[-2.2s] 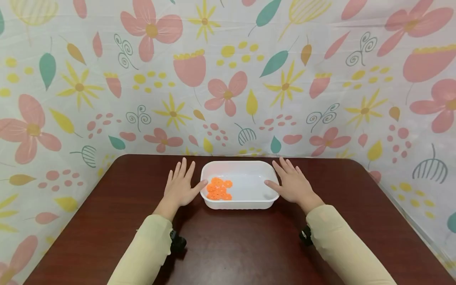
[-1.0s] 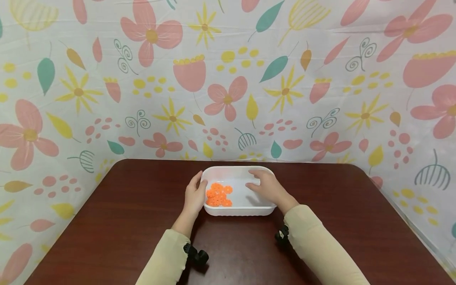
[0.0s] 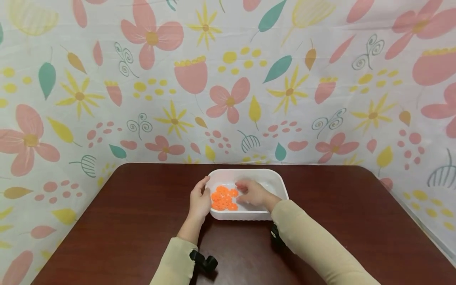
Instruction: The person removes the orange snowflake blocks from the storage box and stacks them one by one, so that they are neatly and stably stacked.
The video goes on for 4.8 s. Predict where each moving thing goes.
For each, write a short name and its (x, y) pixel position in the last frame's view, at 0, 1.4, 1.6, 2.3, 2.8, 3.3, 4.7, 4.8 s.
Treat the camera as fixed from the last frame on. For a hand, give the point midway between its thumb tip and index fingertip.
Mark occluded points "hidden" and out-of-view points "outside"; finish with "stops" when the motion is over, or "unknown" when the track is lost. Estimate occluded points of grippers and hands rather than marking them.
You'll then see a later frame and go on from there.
orange snowflake block: (234, 192) (238, 194) (239, 193) (243, 188) (254, 182) (269, 176) (300, 193) (300, 194)
right hand: (243, 191) (245, 194) (248, 193) (252, 186) (262, 180) (278, 174) (312, 190) (313, 191)

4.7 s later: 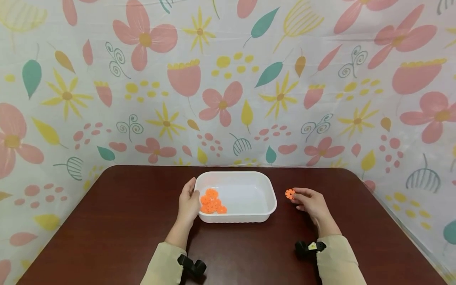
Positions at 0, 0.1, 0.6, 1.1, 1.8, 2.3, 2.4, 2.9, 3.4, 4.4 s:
right hand: (301, 191) (302, 193) (302, 195) (302, 196) (301, 182) (289, 175) (285, 173) (266, 173) (250, 178) (231, 200)

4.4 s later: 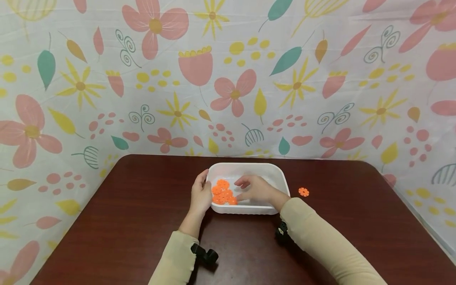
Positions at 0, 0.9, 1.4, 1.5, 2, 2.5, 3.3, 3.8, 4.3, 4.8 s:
orange snowflake block: (233, 201) (233, 201) (233, 199) (233, 198) (233, 198) (237, 195) (241, 189) (249, 183) (257, 182) (262, 178)
right hand: (242, 193) (241, 199) (241, 200) (242, 200) (241, 199) (244, 197) (249, 188) (258, 182) (267, 180) (271, 176)

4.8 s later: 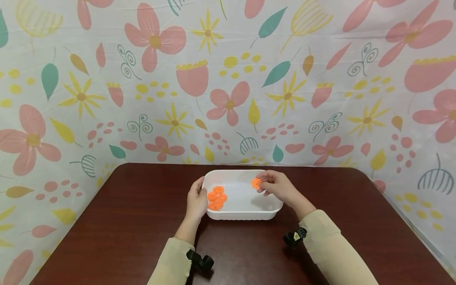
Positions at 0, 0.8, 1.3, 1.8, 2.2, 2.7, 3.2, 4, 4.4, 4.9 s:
orange snowflake block: (256, 184) (270, 179) (278, 183) (288, 185) (296, 188) (299, 192) (299, 196) stops
right hand: (265, 182) (280, 178) (287, 180) (298, 183) (306, 186) (311, 189) (311, 193) (311, 194) (311, 194) (312, 190)

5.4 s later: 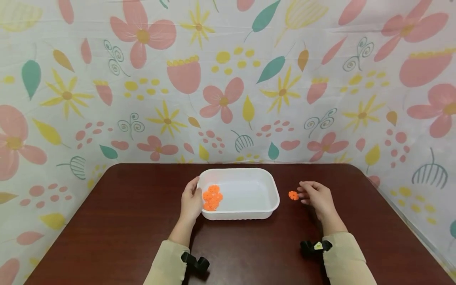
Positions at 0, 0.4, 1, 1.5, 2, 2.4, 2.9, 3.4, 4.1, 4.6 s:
orange snowflake block: (213, 203) (213, 203) (213, 203) (213, 203) (213, 203) (213, 203) (213, 203) (215, 201) (219, 194) (227, 187)
right hand: (307, 183) (298, 178) (276, 171) (250, 174) (229, 184) (224, 196) (221, 202) (225, 201) (230, 193) (238, 186)

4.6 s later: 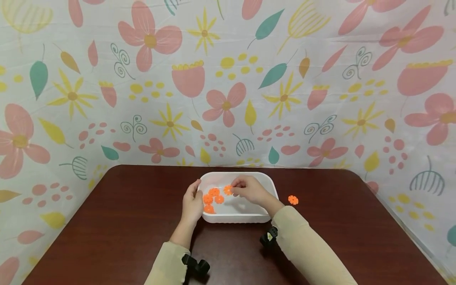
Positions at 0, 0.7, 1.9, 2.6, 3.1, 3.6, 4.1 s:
orange snowflake block: (228, 190) (246, 181) (270, 177) (279, 181) (287, 185) (292, 188) (294, 194)
right hand: (238, 189) (256, 182) (280, 176) (289, 180) (297, 185) (301, 188) (305, 191)

